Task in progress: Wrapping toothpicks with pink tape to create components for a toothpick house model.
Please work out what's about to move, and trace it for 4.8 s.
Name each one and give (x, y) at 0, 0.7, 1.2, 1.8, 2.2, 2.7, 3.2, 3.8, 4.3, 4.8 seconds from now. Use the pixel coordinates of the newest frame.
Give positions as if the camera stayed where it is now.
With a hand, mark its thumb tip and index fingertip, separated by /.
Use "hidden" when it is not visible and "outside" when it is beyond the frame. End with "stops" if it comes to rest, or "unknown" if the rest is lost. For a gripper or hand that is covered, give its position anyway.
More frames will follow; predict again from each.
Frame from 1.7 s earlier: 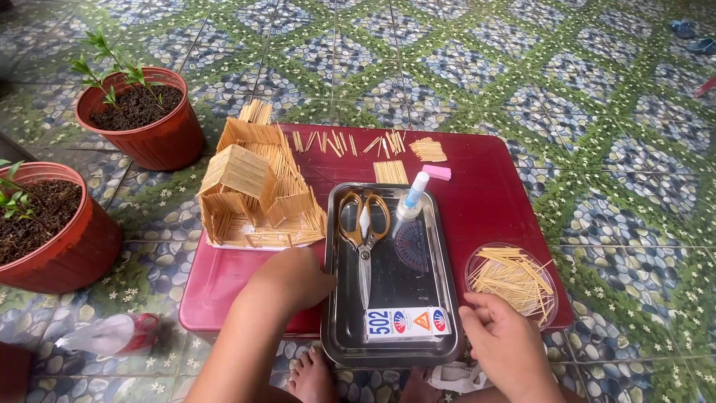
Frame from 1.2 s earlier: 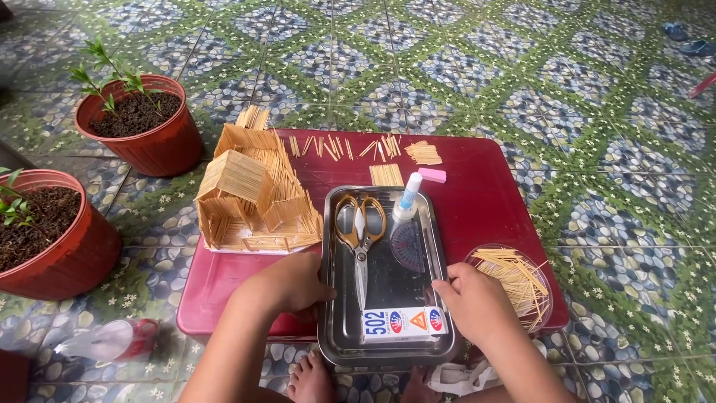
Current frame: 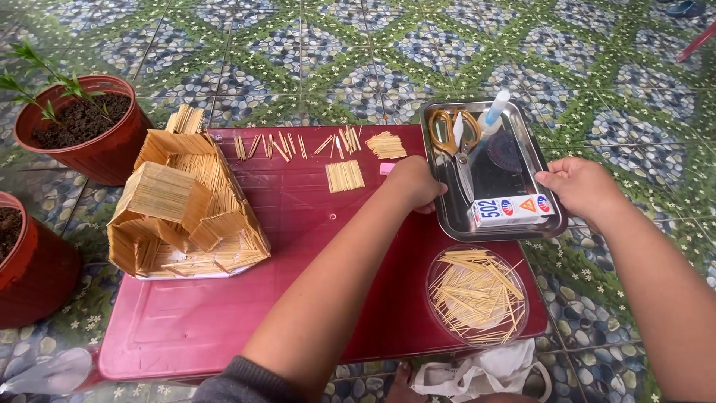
metal tray with craft tools: (491, 169) (467, 185) (458, 184) stops
small pink block: (387, 169) (387, 169) (387, 169) (387, 169) (379, 168) (380, 235) (387, 275) (343, 277) (353, 271) (354, 271)
left hand: (445, 186)/(437, 191) (423, 202)/(415, 207) (402, 196)/(387, 194) (318, 263)/(321, 262) (323, 263)/(326, 268) (293, 251)/(304, 253) (323, 270)/(331, 265) (328, 281)/(328, 268) (334, 277)/(339, 271) (335, 282)/(339, 262)
right hand: (540, 176)/(542, 177) (513, 190)/(515, 189) (549, 169)/(543, 169) (393, 234)/(389, 223) (384, 173)/(389, 162) (391, 229)/(364, 230) (378, 296)/(380, 259) (374, 303)/(376, 251) (366, 284)/(361, 268) (361, 287)/(360, 263)

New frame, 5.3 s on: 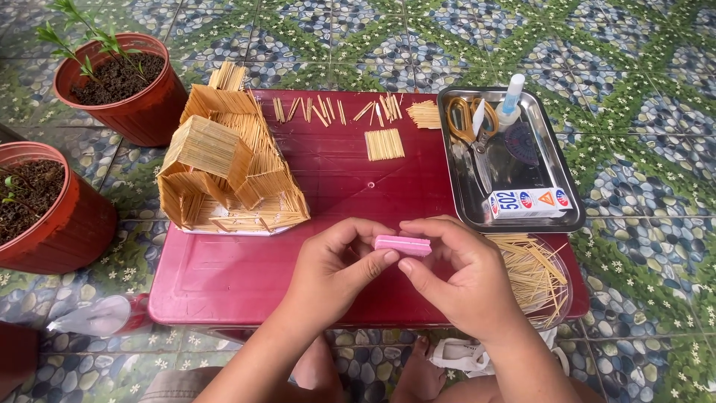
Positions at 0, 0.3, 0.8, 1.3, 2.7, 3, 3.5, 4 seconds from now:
small pink block: (403, 245) (399, 243) (404, 249) (419, 243) (404, 255) (543, 229) (557, 228) (529, 226)
left hand: (394, 256)/(391, 240) (381, 241)/(392, 233) (385, 243)/(391, 243) (372, 234)/(386, 235) (391, 253)/(390, 252) (383, 248)/(384, 242) (389, 255)/(392, 252) (388, 254)/(392, 252)
right hand: (403, 262)/(401, 228) (402, 249)/(389, 246) (391, 265)/(396, 238) (428, 238)/(391, 227) (398, 263)/(392, 234) (532, 239)/(533, 242) (528, 231)/(546, 223) (517, 225)/(513, 221)

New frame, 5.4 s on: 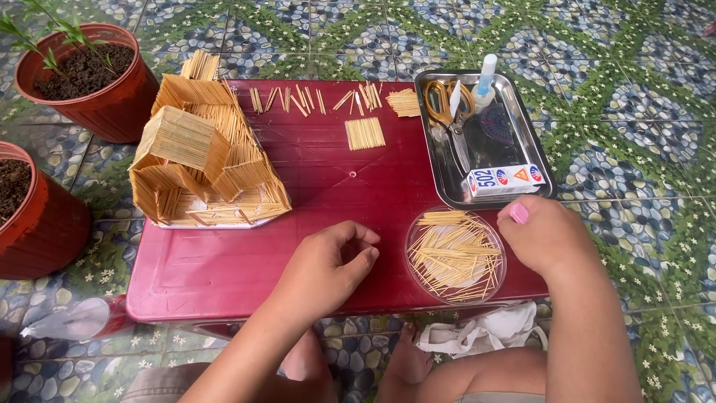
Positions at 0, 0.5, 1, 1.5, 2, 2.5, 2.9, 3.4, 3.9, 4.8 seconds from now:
small pink block: (519, 213) (467, 222) (463, 222) (465, 221) (452, 249) (451, 240) (430, 244) stops
left hand: (371, 251)/(375, 245) (368, 248)/(372, 239) (365, 247)/(370, 239) (363, 245)/(367, 238) (363, 243)/(367, 236) (364, 245)/(370, 237) (346, 248)/(336, 208) (340, 244)/(308, 202) (342, 251)/(309, 210) (335, 250)/(298, 213)
right hand: (509, 219)/(501, 228) (455, 229)/(450, 213) (454, 228)/(447, 218) (456, 233)/(449, 221) (448, 269)/(450, 264) (439, 253)/(442, 250) (416, 263)/(425, 255) (416, 263)/(440, 261) (416, 261)/(434, 262) (415, 261)/(433, 262)

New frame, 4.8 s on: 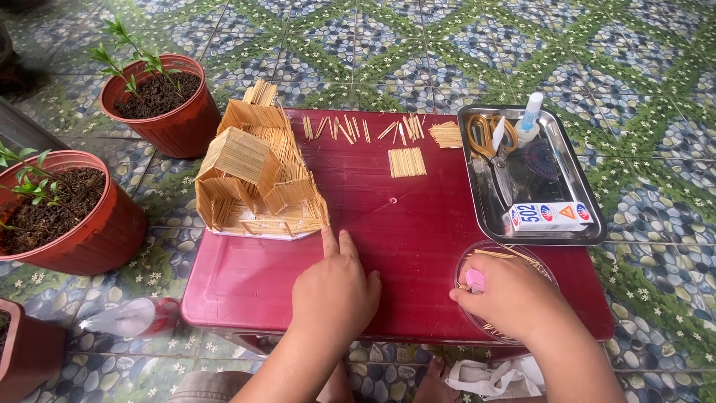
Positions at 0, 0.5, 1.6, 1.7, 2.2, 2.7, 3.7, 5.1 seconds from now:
small pink block: (474, 280) (495, 284) (447, 275) (447, 268) (427, 257) (412, 261) (408, 266) (408, 266)
single toothpick: hidden hidden (407, 259) (401, 262) (382, 247) (404, 260) (399, 258) (399, 264)
left hand: (374, 275)/(341, 235) (382, 258)/(379, 251) (411, 262)/(409, 268) (397, 246)/(396, 255) (384, 260)/(382, 252) (407, 273)/(402, 272) (399, 272)/(399, 270) (397, 273)/(400, 275)
right hand: (455, 292)/(473, 295) (479, 304)/(483, 299) (412, 275)/(418, 280) (429, 276)/(422, 267) (433, 271)/(416, 235) (414, 273)/(405, 269) stops

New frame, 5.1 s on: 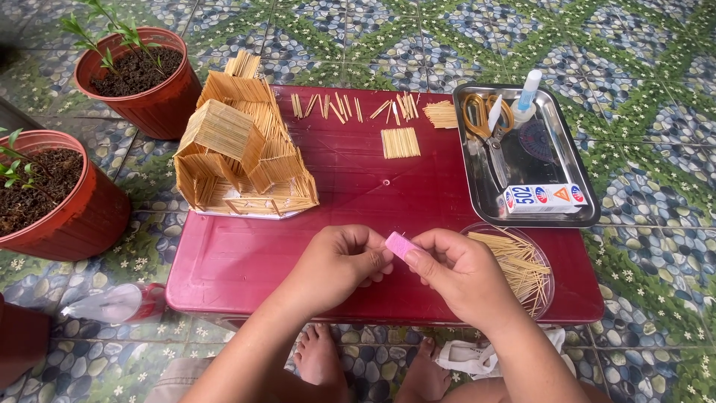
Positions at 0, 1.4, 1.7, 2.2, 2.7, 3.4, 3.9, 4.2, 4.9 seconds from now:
small pink block: (402, 247) (402, 247) (402, 247) (405, 245) (429, 222) (416, 235) (406, 242) (402, 248) (407, 241)
single toothpick: (392, 245) (391, 243) (390, 243) (387, 247) (392, 239) (379, 233) (392, 250) (397, 241) (395, 247)
left hand: (390, 255)/(392, 257) (386, 248)/(391, 256) (385, 248)/(389, 258) (386, 248)/(392, 258) (384, 244)/(391, 252) (386, 236)/(385, 233) (395, 255)/(397, 254) stops
right hand: (407, 252)/(400, 254) (407, 252)/(401, 252) (407, 252)/(401, 252) (412, 249)/(405, 250) (435, 227)/(427, 231) (420, 243)/(415, 245) (411, 248)/(406, 248) (408, 253)/(402, 252) (413, 249)/(407, 246)

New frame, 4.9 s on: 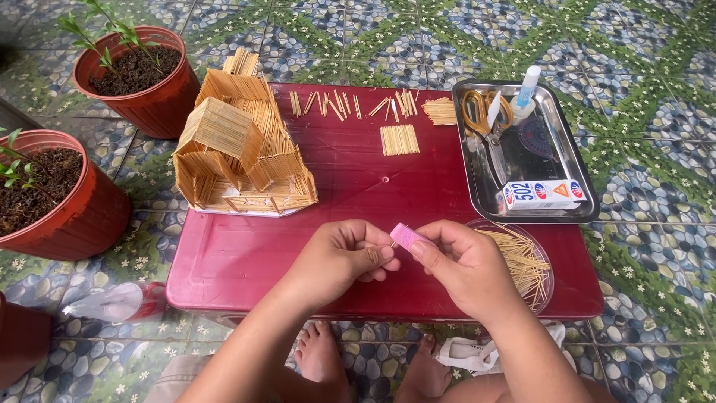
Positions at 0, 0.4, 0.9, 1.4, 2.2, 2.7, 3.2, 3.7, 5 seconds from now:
small pink block: (406, 237) (424, 218) (401, 243) (403, 242) (425, 218) (401, 244) (402, 241) (406, 235) (400, 243)
right hand: (413, 245)/(406, 242) (429, 227)/(424, 226) (404, 248)/(399, 247) (408, 248)/(402, 245) (429, 228)/(425, 226) (405, 250)/(400, 249) (409, 248)/(403, 245) (413, 244)/(408, 240) (404, 249)/(399, 247)

